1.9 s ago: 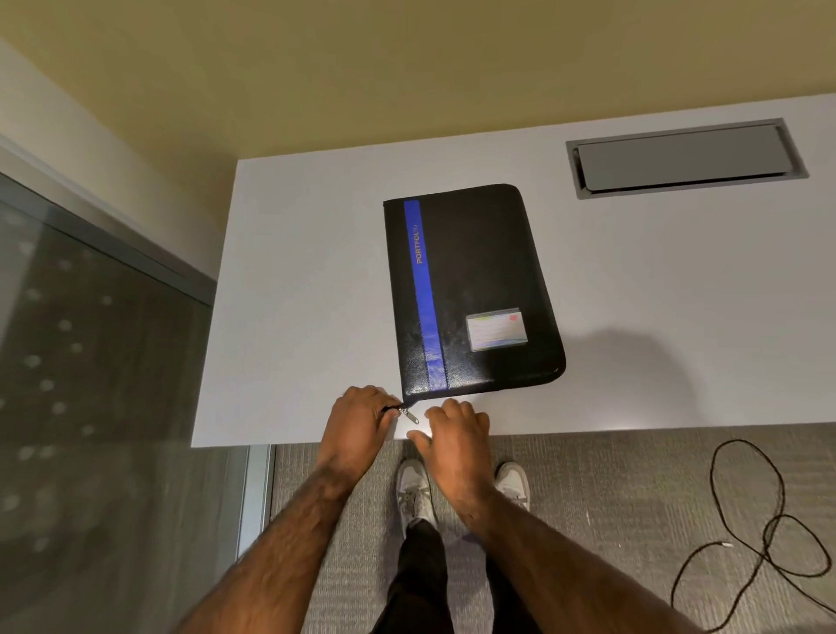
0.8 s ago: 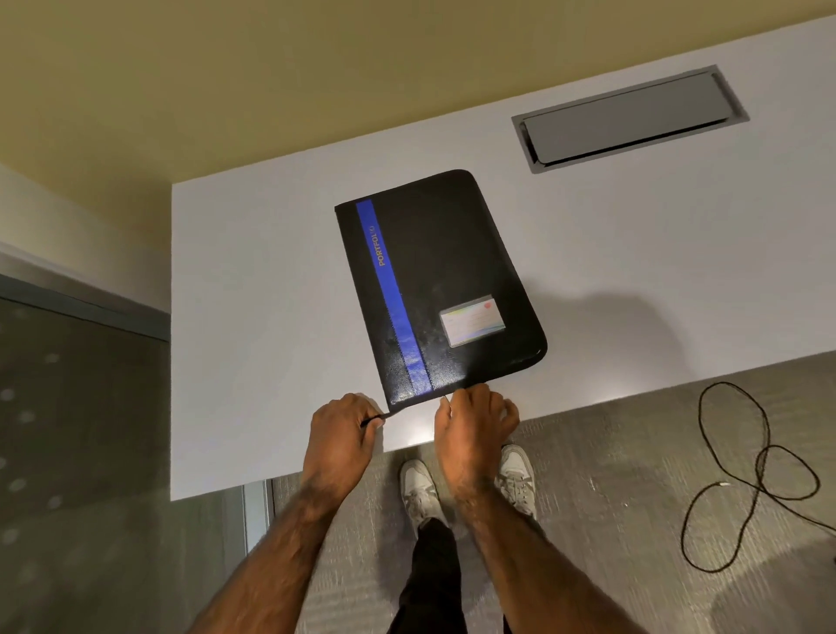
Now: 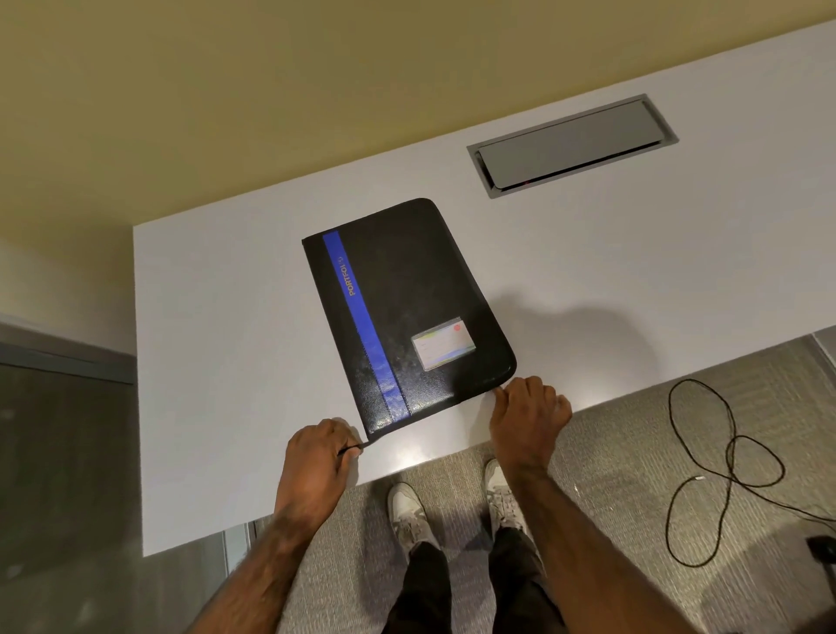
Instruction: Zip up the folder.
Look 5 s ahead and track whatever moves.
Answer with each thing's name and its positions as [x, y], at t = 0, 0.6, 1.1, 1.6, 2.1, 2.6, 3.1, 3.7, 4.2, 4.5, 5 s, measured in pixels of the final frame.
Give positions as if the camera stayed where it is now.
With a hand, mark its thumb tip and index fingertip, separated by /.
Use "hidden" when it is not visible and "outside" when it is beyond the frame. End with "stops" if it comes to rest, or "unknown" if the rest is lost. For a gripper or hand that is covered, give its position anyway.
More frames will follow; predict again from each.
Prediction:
left hand: [353, 453]/[356, 453] [353, 449]/[359, 447] [481, 336]/[510, 319] [497, 321]/[503, 327] [485, 302]/[503, 309] [481, 309]/[503, 315] [482, 306]/[506, 315] [500, 329]/[513, 342] [520, 322]/[529, 328] [529, 322]/[530, 327] [364, 238]/[349, 227]
right hand: [503, 393]/[514, 397] [513, 387]/[519, 385] [519, 382]/[518, 388] [523, 373]/[520, 381] [532, 357]/[532, 365] [515, 378]/[513, 382] [526, 373]/[525, 375] [533, 358]/[532, 362] [541, 325]/[538, 324] [528, 303]/[519, 305] [512, 293]/[507, 293]

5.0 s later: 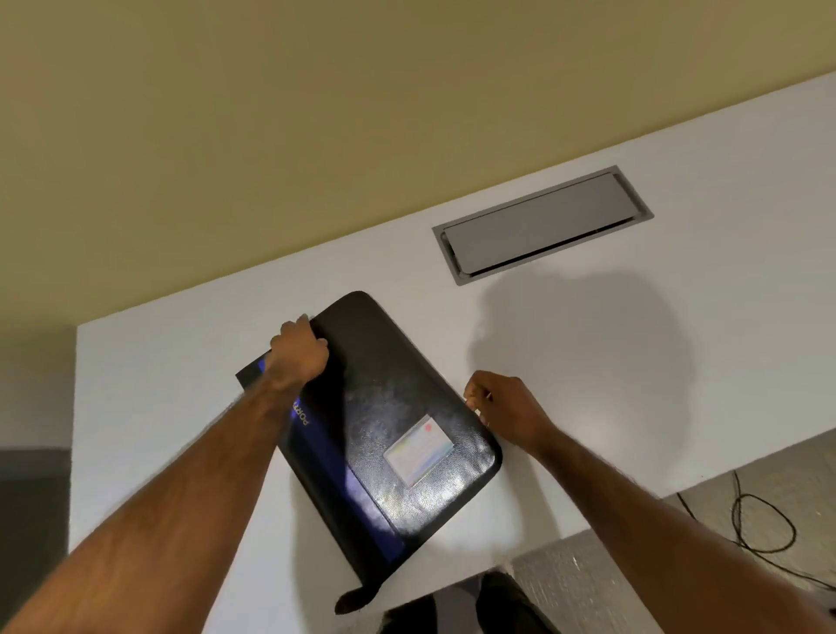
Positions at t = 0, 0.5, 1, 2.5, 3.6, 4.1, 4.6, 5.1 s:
left hand: [318, 341]/[304, 326] [311, 325]/[318, 310] [318, 313]/[315, 306] [365, 286]/[356, 273] [293, 312]/[285, 314] [259, 334]/[248, 339] [235, 351]/[233, 361] [239, 358]/[252, 354]
right hand: [479, 402]/[473, 404] [459, 389]/[452, 395] [432, 352]/[422, 353] [374, 311]/[385, 314] [378, 312]/[384, 309] [382, 312]/[391, 317] stops

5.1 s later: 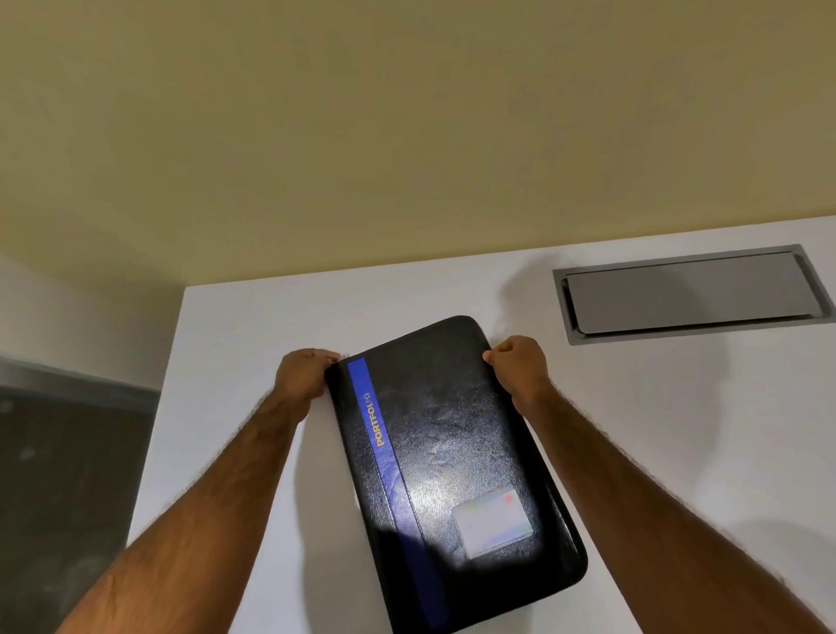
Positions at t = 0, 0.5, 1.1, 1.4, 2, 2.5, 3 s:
black zip portfolio folder with blue stripe: [452, 468] [448, 465] [447, 435] [453, 381] stops
left hand: [325, 364]/[338, 364] [354, 483]/[352, 486] [368, 430]/[364, 432] [378, 381]/[375, 377] [381, 380]/[384, 372] [390, 378]/[382, 357] [437, 410]/[417, 367]
right hand: [487, 356]/[494, 366] [509, 433]/[522, 423] [521, 423]/[527, 413] [525, 377]/[530, 370] [522, 371]/[529, 369] [521, 369]/[532, 361] [481, 398]/[497, 354]

